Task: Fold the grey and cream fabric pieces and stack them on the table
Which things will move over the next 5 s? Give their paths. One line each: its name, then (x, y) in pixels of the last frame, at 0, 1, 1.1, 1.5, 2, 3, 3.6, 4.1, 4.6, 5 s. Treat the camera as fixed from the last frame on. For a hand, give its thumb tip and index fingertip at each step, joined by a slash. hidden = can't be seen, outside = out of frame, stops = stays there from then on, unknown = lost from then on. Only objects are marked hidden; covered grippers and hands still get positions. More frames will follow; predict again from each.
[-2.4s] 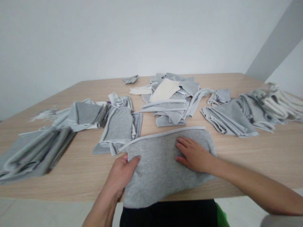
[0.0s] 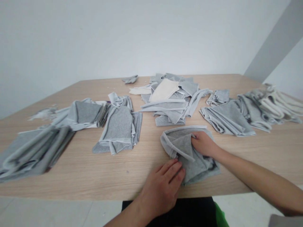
large grey fabric piece: (190, 154) (191, 152) (191, 151) (190, 152) (191, 154) (190, 154) (190, 151) (191, 152) (190, 154) (191, 163)
left hand: (178, 183)/(186, 172) (179, 182)/(184, 171) (179, 182)/(184, 171) (179, 182)/(184, 171) (179, 181)/(183, 172) (179, 182)/(183, 174) (179, 182)/(182, 174) (177, 181)/(182, 175) (181, 183)/(185, 176) (177, 193)/(180, 193)
right hand: (189, 139)/(184, 144) (186, 126)/(189, 134) (186, 124)/(190, 130) (185, 131)/(182, 127) (176, 149)/(180, 150) (181, 147)/(174, 142) (181, 116)/(184, 123) (183, 119)/(186, 121) (181, 139)/(180, 134) (176, 153)/(172, 144)

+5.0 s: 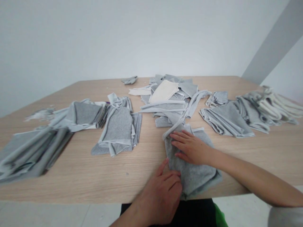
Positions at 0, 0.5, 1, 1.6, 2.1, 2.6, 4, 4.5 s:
large grey fabric piece: (192, 164) (192, 173) (195, 172) (194, 170) (196, 170) (192, 161) (186, 163) (189, 164)
left hand: (178, 194)/(182, 195) (175, 182)/(176, 185) (173, 173)/(177, 164) (174, 173)/(175, 163) (174, 173)/(176, 164) (171, 171)/(172, 160) (177, 177)/(179, 167) (176, 175)/(179, 167)
right hand: (177, 154)/(172, 145) (185, 164)/(180, 159) (174, 147)/(170, 133) (178, 136)/(182, 139) (180, 142)/(183, 135) (184, 138)/(183, 133) (187, 162)/(185, 160) (199, 182)/(197, 169)

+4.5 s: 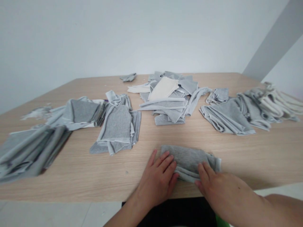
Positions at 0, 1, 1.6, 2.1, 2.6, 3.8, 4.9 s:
large grey fabric piece: (188, 163) (208, 132) (219, 121) (225, 127) stops
left hand: (176, 174)/(178, 166) (172, 175)/(173, 164) (171, 174)/(172, 163) stops
right hand: (199, 180)/(197, 167) (202, 139)/(199, 130) (203, 128)/(207, 120) (183, 130)/(183, 124) (183, 129)/(181, 126) (174, 120)/(173, 120) (172, 110)/(174, 110)

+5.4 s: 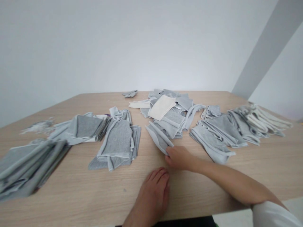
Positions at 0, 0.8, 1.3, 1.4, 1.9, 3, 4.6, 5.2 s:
narrow grey fabric piece with curled edges: (161, 140) (159, 183) (158, 183) (160, 182) (160, 179) (161, 186) (163, 192) (163, 179)
left hand: (166, 185)/(170, 175) (151, 174)/(148, 161) (147, 180)/(142, 168) (148, 179)/(142, 166) (148, 182)/(146, 166) (147, 178)/(154, 172) unknown
right hand: (167, 155)/(169, 155) (160, 178)/(161, 177) (164, 176)/(161, 177) (168, 176)/(161, 176) (170, 179)/(164, 182) (163, 184)/(165, 185) (173, 170)/(169, 174) (170, 161)/(166, 162)

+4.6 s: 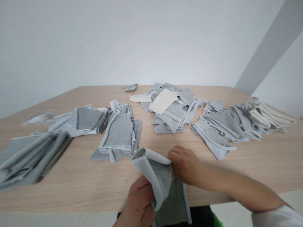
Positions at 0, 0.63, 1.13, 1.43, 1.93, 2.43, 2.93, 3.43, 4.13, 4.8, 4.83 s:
narrow grey fabric piece with curled edges: (165, 183) (165, 171) (164, 177) (167, 179) (168, 181) (171, 183) (161, 176) (161, 178) (161, 171) (154, 172) (154, 172)
right hand: (175, 162)/(170, 166) (172, 154)/(167, 155) (170, 152)/(177, 165) (166, 158)/(168, 169) (165, 161)/(166, 169) (164, 166)/(174, 174) (174, 146)/(173, 160) (171, 145)/(165, 152) (177, 147)/(170, 145) (173, 163)/(168, 158) (174, 161)/(169, 157)

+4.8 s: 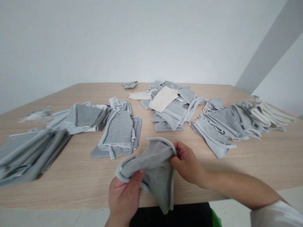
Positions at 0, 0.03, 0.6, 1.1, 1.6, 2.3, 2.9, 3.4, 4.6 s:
narrow grey fabric piece with curled edges: (154, 169) (154, 169) (157, 172) (150, 167) (154, 173) (157, 175) (155, 170) (158, 164) (157, 161)
left hand: (142, 167)/(140, 161) (142, 167)/(140, 161) (147, 173)/(144, 166) (131, 165)/(129, 157) (136, 167)/(140, 158) (139, 164)/(127, 147) (139, 159)/(130, 141) (143, 155)/(136, 143) (138, 171)/(148, 162)
right hand: (174, 160)/(169, 156) (174, 159)/(170, 155) (173, 156)/(174, 160) (179, 159)/(180, 168) (182, 168)/(183, 172) (172, 151)/(172, 145) (170, 165)/(166, 143) (169, 155)/(165, 149) (177, 169)/(177, 167)

